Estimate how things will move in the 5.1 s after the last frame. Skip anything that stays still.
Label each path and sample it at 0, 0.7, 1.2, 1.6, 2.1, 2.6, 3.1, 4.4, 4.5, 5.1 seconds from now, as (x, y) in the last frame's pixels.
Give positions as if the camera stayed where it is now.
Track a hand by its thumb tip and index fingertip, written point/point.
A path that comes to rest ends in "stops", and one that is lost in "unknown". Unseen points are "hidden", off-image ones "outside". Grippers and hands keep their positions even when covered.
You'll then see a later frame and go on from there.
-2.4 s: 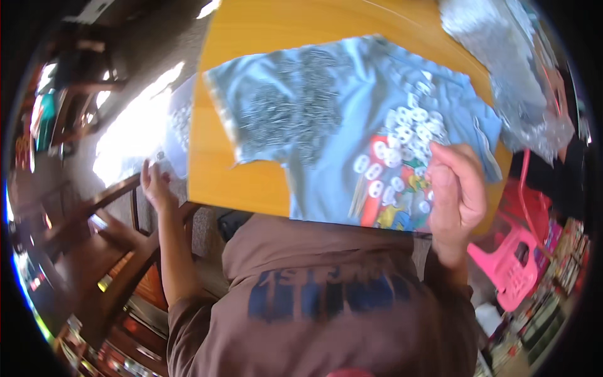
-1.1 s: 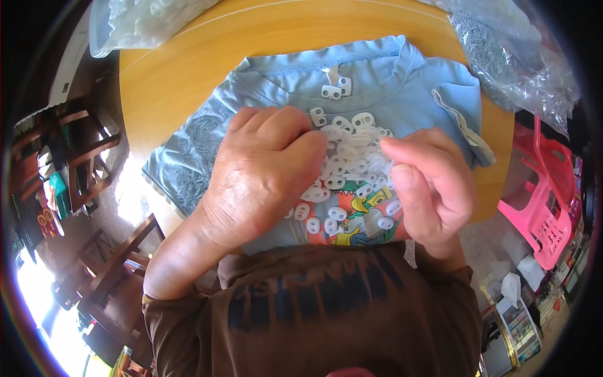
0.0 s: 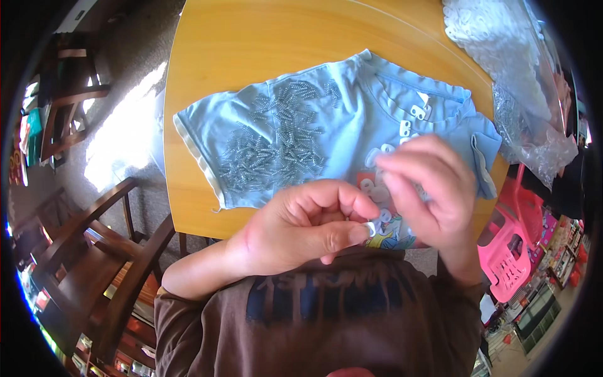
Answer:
white plastic cord-lock insert: (370, 229) (370, 232) (356, 218) (326, 166) (321, 169) (322, 168) (323, 167) (321, 172) (321, 173) (316, 169)
small metal spring: hidden hidden (355, 129) (339, 172) (331, 176) stops
left hand: (362, 234)/(372, 211) (361, 235)/(373, 223) (344, 223)/(359, 201) (312, 171)/(319, 157) (309, 175)/(310, 162) unknown
right hand: (389, 175)/(387, 160) (352, 106)/(355, 99) (367, 136)/(371, 129) (353, 175)/(354, 159) (343, 176)/(347, 163) (351, 176)/(348, 162) (350, 174)/(348, 164) (345, 179)/(344, 178) (344, 179)/(344, 177) (334, 183)/(333, 163)

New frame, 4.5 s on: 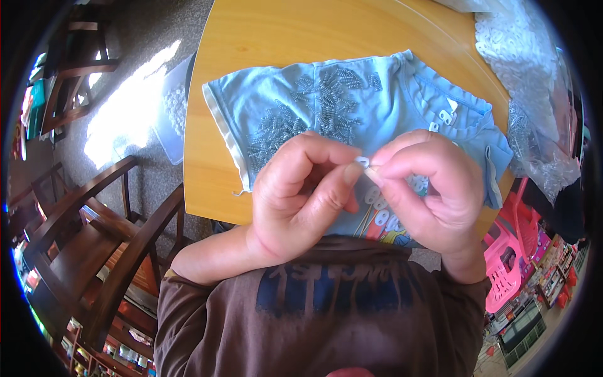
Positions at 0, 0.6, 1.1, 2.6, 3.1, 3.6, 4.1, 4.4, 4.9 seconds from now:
white plastic cord-lock insert: (363, 163) (360, 159) (360, 161) (368, 183) (386, 185) (388, 184) (389, 188) (388, 185) (388, 198)
small metal spring: (372, 168) (374, 166) (369, 167) (379, 187) (397, 193) (400, 190) stops
white oval cord-lock shell: hidden hidden hidden (447, 155) (445, 189) (435, 188) (422, 191) (419, 193) (422, 186)
left hand: (351, 173)/(352, 163) (350, 168)/(345, 155) (349, 172)/(347, 156) (363, 187)/(359, 176) (379, 190)/(378, 175) (381, 184)/(378, 174) (382, 193)/(377, 178) (380, 192)/(376, 178) (373, 201)/(376, 192)
right hand: (384, 171)/(391, 170) (376, 175)/(385, 154) (373, 170)/(383, 166) (450, 163)/(458, 157) (447, 198)/(449, 182) (441, 196)/(432, 175) (424, 201)/(421, 179) (423, 203)/(418, 182) (428, 199)/(421, 180)

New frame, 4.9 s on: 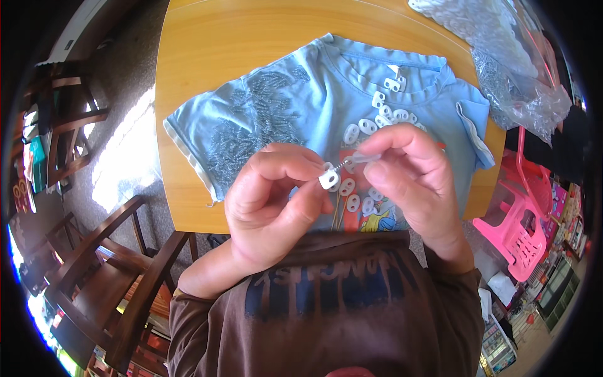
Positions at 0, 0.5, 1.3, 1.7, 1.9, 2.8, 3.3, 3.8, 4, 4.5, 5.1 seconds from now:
white plastic cord-lock insert: (329, 177) (329, 179) (326, 179) (329, 178) (335, 180) (337, 173) (338, 173) (344, 183) (348, 183) (352, 188) (355, 194)
white oval cord-lock shell: (365, 157) (361, 153) (357, 153) (365, 160) (360, 162) (343, 170) (346, 168) (350, 174) (352, 175) (357, 181) (359, 188)
left hand: (317, 184)/(310, 174) (315, 189)/(314, 170) (317, 181)/(308, 164) (318, 179)/(311, 165) (325, 182)/(316, 166) (327, 181)/(321, 169) (324, 183)/(323, 160) (331, 202)/(339, 154) (334, 204)/(341, 161) (338, 208)/(343, 167) (342, 213)/(343, 179)
right hand: (376, 169)/(363, 151) (380, 163)/(364, 142) (373, 168)/(358, 142) (374, 158)/(351, 141) (369, 159)/(346, 140) (350, 173)/(351, 157) (344, 193)/(337, 149) (347, 192)/(342, 154) (349, 194)/(345, 156) (359, 195)/(348, 160) (360, 200)/(351, 167)

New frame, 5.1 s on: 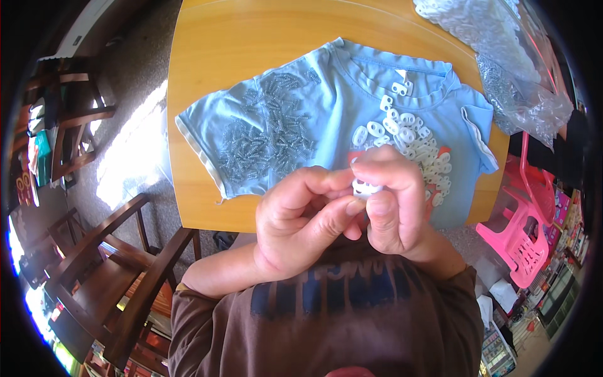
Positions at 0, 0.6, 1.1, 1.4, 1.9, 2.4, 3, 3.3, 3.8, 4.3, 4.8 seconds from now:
white plastic cord-lock insert: (364, 192) (366, 201) (360, 204) (362, 205) hidden hidden hidden hidden hidden hidden hidden
white oval cord-lock shell: (367, 187) (369, 196) (361, 200) (363, 200) (364, 212) (190, 207) hidden hidden hidden hidden hidden
white plastic cord-lock insert: hidden hidden hidden hidden hidden hidden hidden hidden hidden (415, 179) (350, 179)
left hand: (350, 211)/(352, 178) (351, 223)/(349, 185) (353, 224)/(349, 202) (350, 220)/(344, 193) (355, 234)/(351, 211) (180, 222)/(171, 203) (131, 175)/(116, 162) (375, 171)/(401, 158) (382, 158)/(395, 152) (405, 178)/(405, 177) (349, 194)/(348, 177)
right hand: (368, 198)/(361, 166) (379, 218)/(363, 177) (368, 210)/(361, 187) (373, 212)/(357, 185) (366, 214)/(363, 198) (397, 193)/(391, 142) (487, 146)/(482, 126) (475, 155)/(475, 141) (466, 150)/(464, 137) (426, 184)/(432, 167) (385, 169)/(387, 155)

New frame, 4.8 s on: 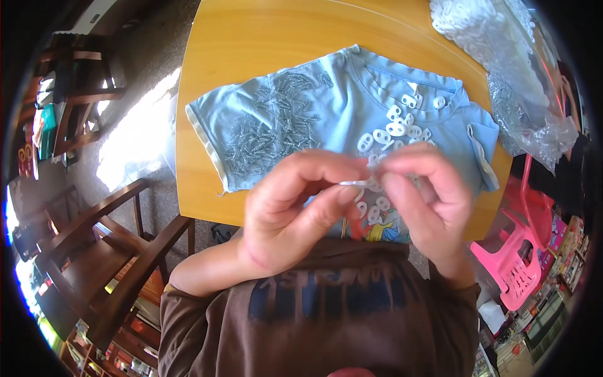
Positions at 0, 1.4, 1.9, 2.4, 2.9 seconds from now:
white plastic cord-lock insert: (353, 183) (320, 164) (293, 144) stops
small metal spring: hidden (310, 84) (314, 108) (306, 145) (306, 148)
left hand: (350, 197)/(352, 181) (308, 172)/(321, 148) (294, 158)/(288, 132) (302, 161)/(297, 145) (293, 159)/(291, 133)
right hand: (388, 177)/(392, 163) (325, 84)/(328, 76) (330, 107)/(332, 106) (318, 141)/(322, 138) (321, 150)/(324, 147)

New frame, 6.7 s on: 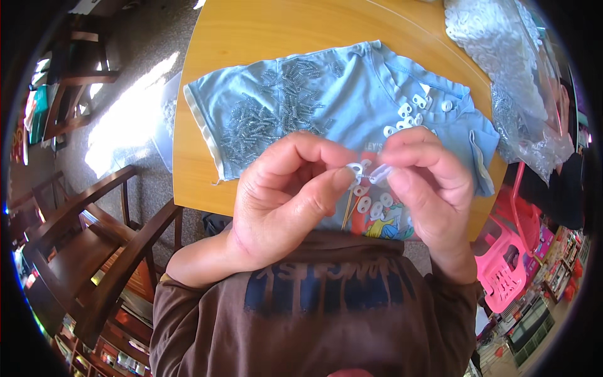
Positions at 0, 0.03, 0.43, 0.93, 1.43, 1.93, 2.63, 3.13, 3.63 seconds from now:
white oval cord-lock shell: (380, 173) (379, 173) (378, 171) (377, 169) (373, 169) (373, 170) (367, 175) (367, 161) (366, 168)
right hand: (393, 178)/(386, 161) (392, 178)/(385, 160) (389, 175)/(383, 152) (386, 171)/(380, 155) (382, 168)/(379, 152) (383, 171)/(378, 153) (378, 172)/(373, 157) (376, 174)/(378, 145) (371, 179)/(374, 153)

